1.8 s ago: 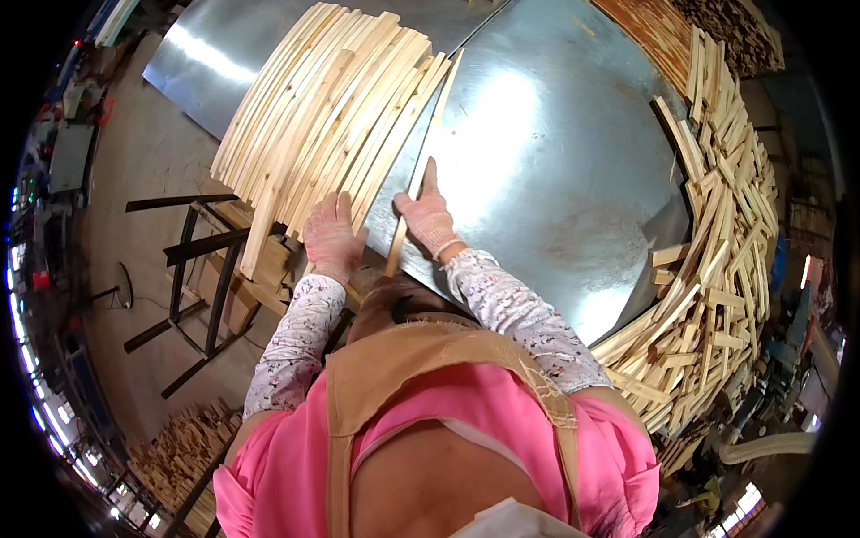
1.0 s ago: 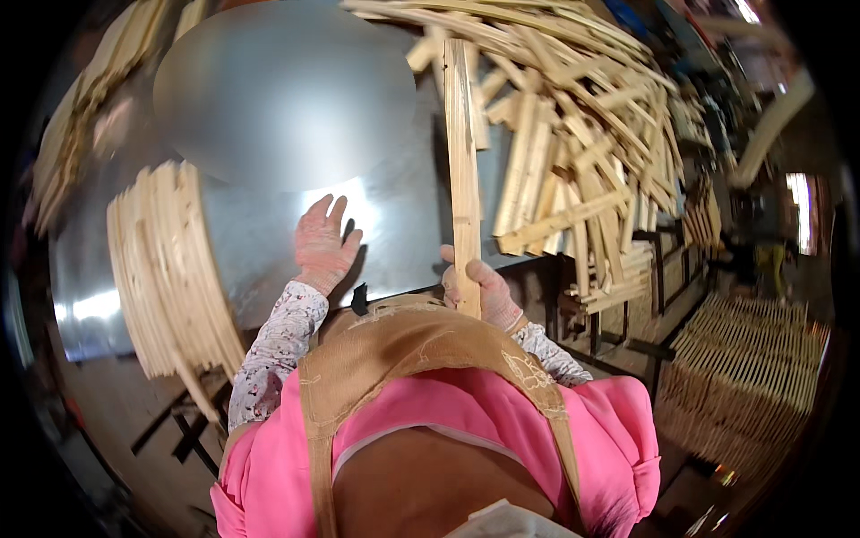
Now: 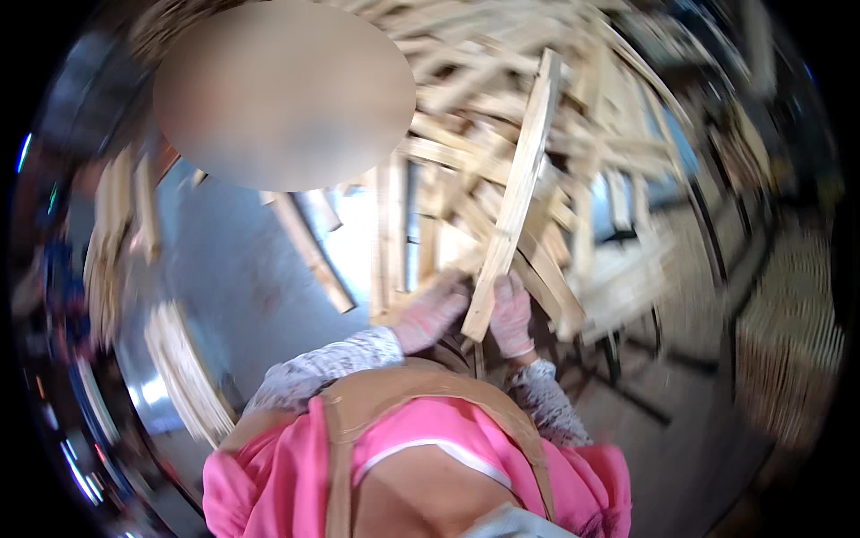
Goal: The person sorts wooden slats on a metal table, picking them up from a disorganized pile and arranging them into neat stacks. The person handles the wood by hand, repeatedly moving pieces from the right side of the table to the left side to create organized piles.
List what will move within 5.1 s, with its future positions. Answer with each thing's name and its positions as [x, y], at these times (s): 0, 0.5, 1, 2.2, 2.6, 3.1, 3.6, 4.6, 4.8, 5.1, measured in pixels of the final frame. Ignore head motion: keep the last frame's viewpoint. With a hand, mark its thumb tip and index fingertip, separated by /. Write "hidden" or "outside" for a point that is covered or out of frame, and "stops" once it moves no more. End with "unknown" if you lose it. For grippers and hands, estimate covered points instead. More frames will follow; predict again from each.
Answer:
long pale wooden slat: [519, 191] [262, 144] [428, 107] hidden hidden hidden hidden hidden hidden hidden
knotty wooden slat: hidden hidden hidden [391, 140] [256, 178] [251, 96] [328, 115] hidden hidden hidden
long wooden slat: hidden [218, 141] [218, 141] [218, 141] [218, 141] [218, 141] [240, 116] [285, 108] [234, 147] [169, 215]
thin wooden slat: hidden hidden hidden hidden hidden hidden hidden [291, 160] [285, 195] [287, 166]
left hand: [466, 303]/[469, 288] [281, 198]/[288, 199] [407, 257]/[412, 235] [332, 232]/[323, 204] [246, 204]/[257, 192] [235, 204]/[235, 192] [213, 174]/[207, 160] [259, 173]/[251, 153] [230, 220]/[222, 203] [184, 225]/[204, 221]
right hand: [483, 290]/[489, 276] [355, 283]/[360, 273] [424, 217]/[425, 204] [563, 351]/[574, 348] [423, 349]/[428, 340] [274, 162]/[273, 153] [327, 67]/[331, 42] [295, 239]/[303, 199] [300, 221]/[309, 196] [249, 148]/[254, 151]

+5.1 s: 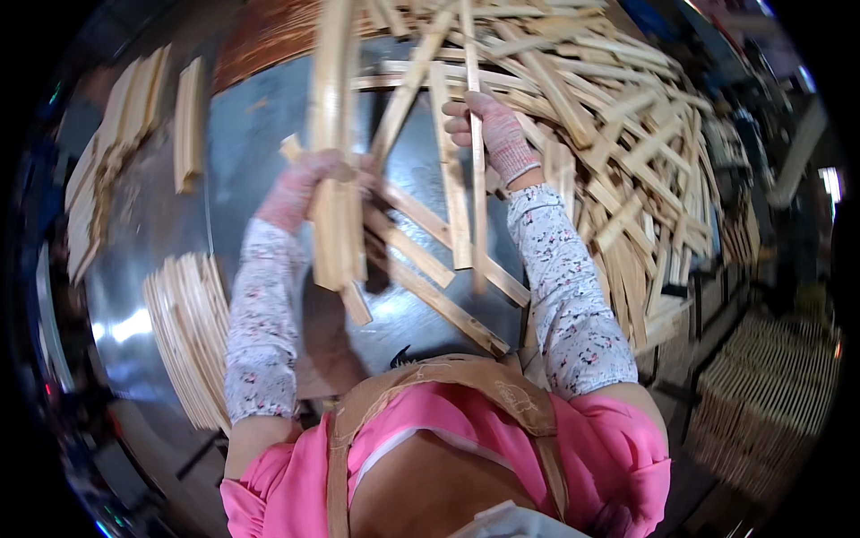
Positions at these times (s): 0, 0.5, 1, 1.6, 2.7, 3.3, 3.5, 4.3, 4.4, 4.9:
long wooden slat: [331, 134] [312, 273] [246, 332] [248, 337] hidden hidden hidden hidden hidden hidden
thin wooden slat: [476, 141] [331, 238] [253, 329] [255, 335] hidden hidden hidden hidden hidden hidden
knotty wooden slat: hidden hidden [335, 238] [300, 206] hidden hidden hidden hidden hidden hidden
small bunch of wooden slats: hidden hidden [354, 202] [458, 155] [435, 193] [321, 225] [337, 266] [278, 325] hidden hidden
tan wooden slat: hidden [410, 216] [410, 216] [410, 216] [410, 216] [280, 237] hidden hidden hidden hidden
pair of thin wooden slats: hidden hidden hidden hidden hidden [225, 329] [290, 326] hidden hidden hidden
brown-streaked wooden slat: hidden [422, 285] [422, 285] [422, 285] [422, 285] [422, 285] [422, 285] [413, 262] [423, 265] [410, 292]
left hand: [348, 159]/[365, 163] [333, 302]/[331, 271] [279, 375]/[252, 359] [339, 281]/[314, 259] [195, 177]/[152, 168] [246, 344]/[209, 318] [323, 360]/[304, 340] [320, 391]/[293, 377] [320, 389]/[293, 376] [350, 361]/[338, 344]
right hand: [462, 105]/[450, 109] [325, 222]/[313, 231] [412, 268]/[416, 238] [456, 222]/[482, 188] [488, 270]/[494, 229] [384, 276]/[385, 243] [373, 327]/[384, 311] [448, 319]/[455, 286] [464, 325]/[472, 294] [441, 338]/[420, 348]

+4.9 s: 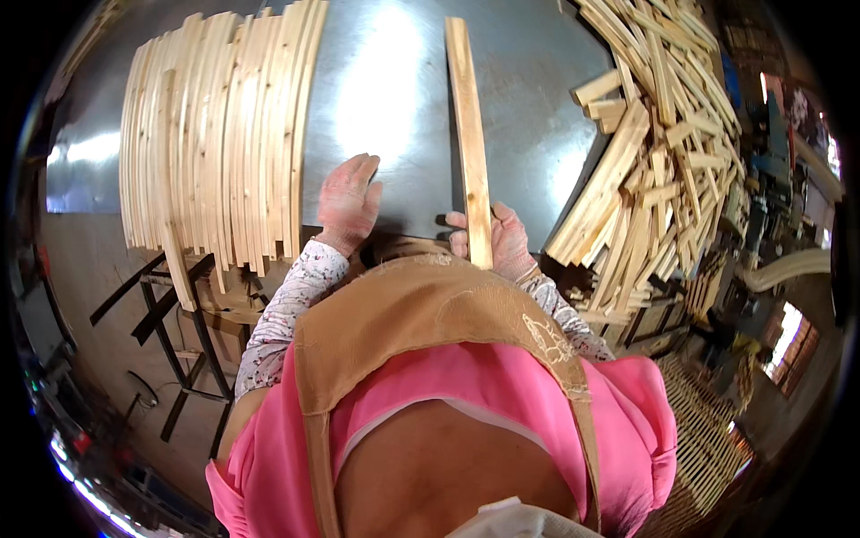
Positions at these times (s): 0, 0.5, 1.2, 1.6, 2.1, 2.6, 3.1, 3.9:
brown-streaked wooden slat: [469, 145] [606, 204] [692, 65] hidden hidden hidden hidden hidden
bundle of long wooden slats: hidden hidden hidden [658, 53] [537, 69] [519, 54] [535, 68] [523, 74]
left hand: [377, 187]/[375, 161] [465, 179]/[470, 159] [568, 225]/[564, 206] [563, 190]/[555, 170] [562, 103]/[562, 112] [559, 84]/[547, 101] [553, 67]/[564, 85] [530, 82]/[548, 89]
right hand: [492, 202]/[461, 204] [594, 236]/[591, 227] [706, 86]/[702, 83] [648, 92]/[659, 88] [611, 91]/[607, 80] [652, 30]/[659, 41] [646, 60]/[654, 53] [627, 30]/[626, 15]

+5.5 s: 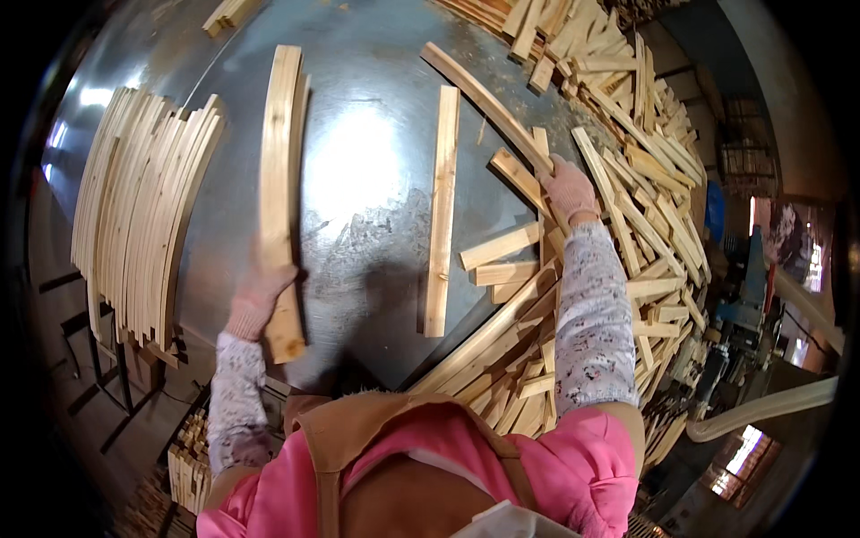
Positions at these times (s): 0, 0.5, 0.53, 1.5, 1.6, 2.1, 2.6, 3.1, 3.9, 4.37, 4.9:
bundle of long wooden slats: [281, 202] [206, 233] [207, 246] [207, 246] [207, 246] [207, 246] hidden hidden hidden hidden hidden
reddish wooden slat: [497, 114] [416, 171] [400, 183] [116, 387] [165, 469] hidden hidden hidden hidden hidden hidden
flat wooden slat: [442, 208] [442, 208] [442, 208] [441, 179] [435, 160] [411, 253] [568, 440] [499, 467] hidden hidden hidden
pair of wide wooden slats: [490, 339] [490, 339] [490, 339] [490, 339] [490, 339] [490, 339] [490, 339] [490, 339] [469, 335] [267, 324] [204, 259]
pale wooden slat: hidden hidden hidden hidden hidden hidden hidden hidden [547, 437] [463, 352] [247, 251]
left hand: [290, 267]/[281, 253] [233, 251]/[204, 213] [240, 240]/[215, 199] [137, 403]/[136, 401] [164, 458]/[168, 456] [199, 445]/[204, 450] [129, 301]/[117, 301] [386, 335]/[393, 304] [410, 373]/[410, 324] [253, 328]/[289, 332] [248, 332]/[226, 296]
right hand: [542, 172]/[553, 158] [464, 216]/[433, 222] [448, 225]/[415, 233] [414, 226]/[443, 203] [418, 219]/[446, 194] [396, 281]/[419, 262] [563, 457]/[573, 444] [499, 466]/[496, 466] [538, 454]/[549, 448] [456, 387]/[480, 361] [233, 261]/[255, 246]

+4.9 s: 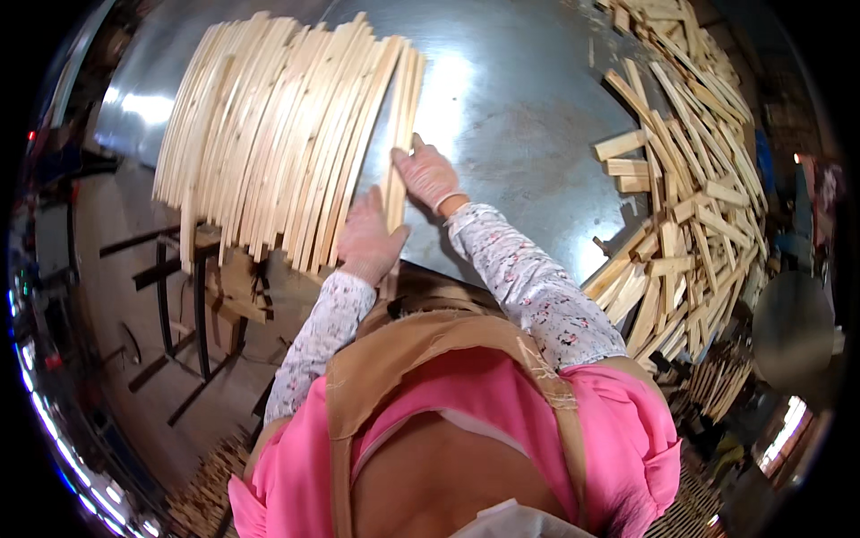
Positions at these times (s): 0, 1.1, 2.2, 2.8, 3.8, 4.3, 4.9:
pale wooden slat: hidden [608, 269] [442, 139] [385, 146] hidden hidden hidden
pair of long wooden slats: hidden [638, 301] [492, 156] [409, 136] [375, 170] hidden hidden
pair of thin wooden slats: hidden hidden hidden hidden [430, 141] [424, 168] [422, 160]
bunch of wooden slats: hidden hidden hidden hidden [522, 175] [536, 139] [445, 159]
left hand: [406, 225]/[376, 195] [651, 236]/[668, 227] [439, 189]/[422, 172] [386, 221]/[375, 186] [412, 219]/[392, 188] [402, 179]/[432, 182] [428, 196]/[425, 188]
right hand: [394, 153]/[407, 146] [616, 325]/[635, 320] [484, 159]/[491, 151] [623, 147]/[633, 138] [525, 135]/[513, 138] [515, 139]/[555, 131] [436, 171]/[456, 152]

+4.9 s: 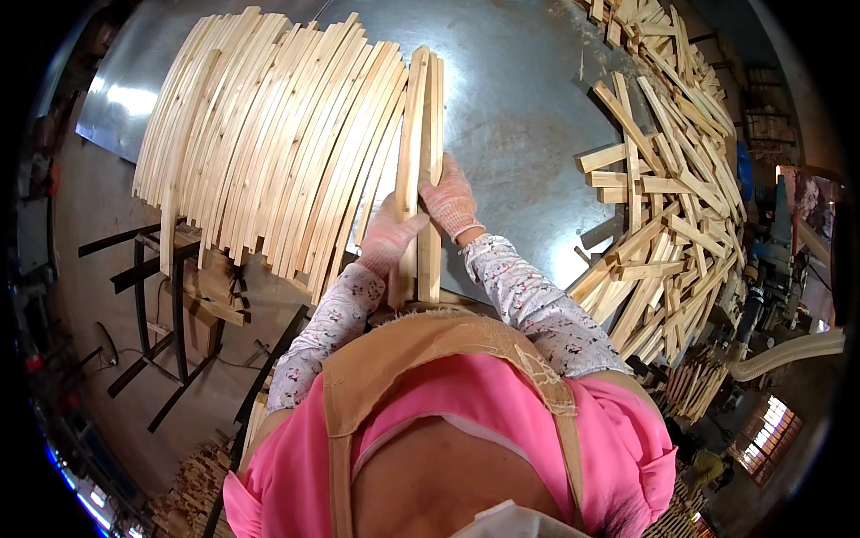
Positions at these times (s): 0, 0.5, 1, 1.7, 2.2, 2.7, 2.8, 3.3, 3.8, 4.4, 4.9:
pair of thin wooden slats: [408, 168] [393, 150] [424, 142] [411, 147] [432, 155] [409, 156] [388, 147] hidden hidden hidden hidden
bunch of wooden slats: [431, 168] [422, 170] [463, 170] [452, 177] [464, 165] [485, 154] [483, 155] [402, 168] [405, 168] stops
long knotted wooden slat: [180, 159] [180, 159] [180, 159] [180, 159] [180, 159] [180, 159] [180, 159] [181, 173] [175, 191] hidden hidden
left hand: [414, 205]/[410, 196] [385, 216]/[373, 200] [420, 207]/[407, 191] [402, 227]/[394, 195] [388, 233]/[384, 211] [372, 223]/[370, 193] [370, 221]/[367, 193] [182, 187]/[171, 166] [196, 171]/[184, 140] [176, 149]/[165, 141] [198, 163]/[176, 148]
right hand: [422, 180]/[442, 161] [415, 176]/[437, 156] [445, 175]/[465, 161] [437, 175]/[471, 153] [459, 147]/[474, 144] [476, 138]/[505, 121] [476, 138]/[504, 121] [384, 159]/[424, 137] [389, 156]/[425, 140] stops

